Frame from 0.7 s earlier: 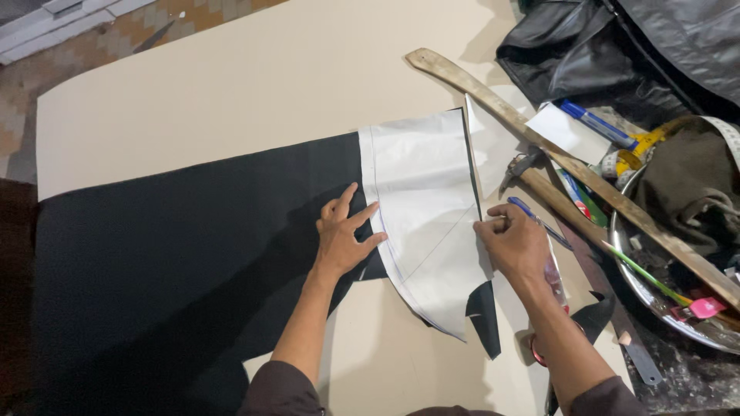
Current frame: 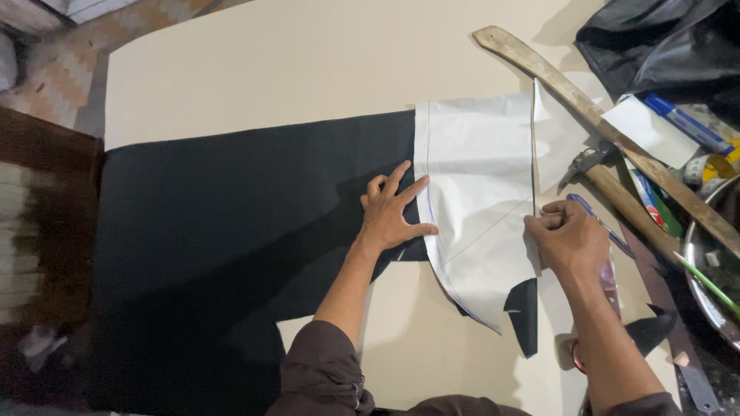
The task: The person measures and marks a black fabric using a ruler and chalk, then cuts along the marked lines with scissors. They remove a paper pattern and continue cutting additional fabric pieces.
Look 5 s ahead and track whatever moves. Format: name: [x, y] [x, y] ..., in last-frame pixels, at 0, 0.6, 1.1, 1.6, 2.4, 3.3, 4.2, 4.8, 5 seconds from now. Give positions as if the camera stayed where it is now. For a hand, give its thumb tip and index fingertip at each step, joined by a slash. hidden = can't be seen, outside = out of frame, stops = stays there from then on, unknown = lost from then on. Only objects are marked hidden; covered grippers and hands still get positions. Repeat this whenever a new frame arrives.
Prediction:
white paper pattern: [479, 206] [486, 194] [449, 188] [473, 191] [474, 285] [401, 332] [421, 352] [437, 341] [437, 338]
red-handled scissors: [610, 295] [610, 295] [610, 295] [610, 295] [624, 329] [631, 310] [635, 310] outside outside
left hand: [438, 237]/[426, 182] [485, 265]/[473, 182] [438, 244]/[433, 214] [430, 225]/[411, 188] [399, 268]/[390, 276] [358, 307]/[352, 311] [405, 325]/[403, 301] [441, 349]/[419, 307] [442, 346]/[419, 306]
right hand: [528, 221]/[549, 213] [514, 231]/[527, 219] [504, 255]/[532, 227] [502, 270]/[532, 242] [631, 344]/[644, 327] [606, 357]/[636, 359] [625, 352]/[649, 357] outside outside

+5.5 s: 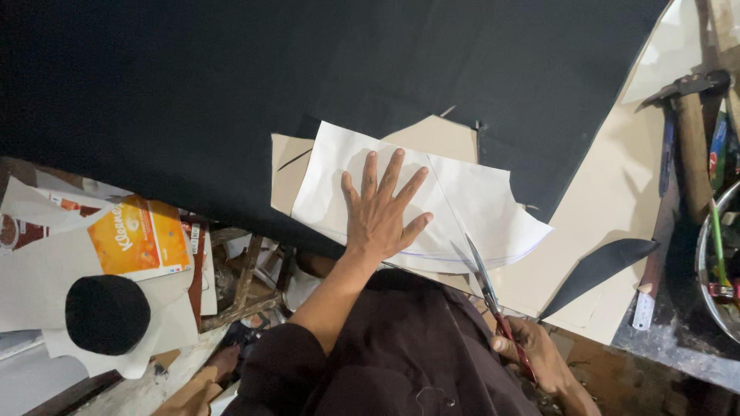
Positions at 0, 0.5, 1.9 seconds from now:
red-handled scissors: [494, 303] [495, 300] [485, 252]
right hand: [490, 338]/[504, 347] [495, 332]/[509, 349] [470, 274]/[486, 290]

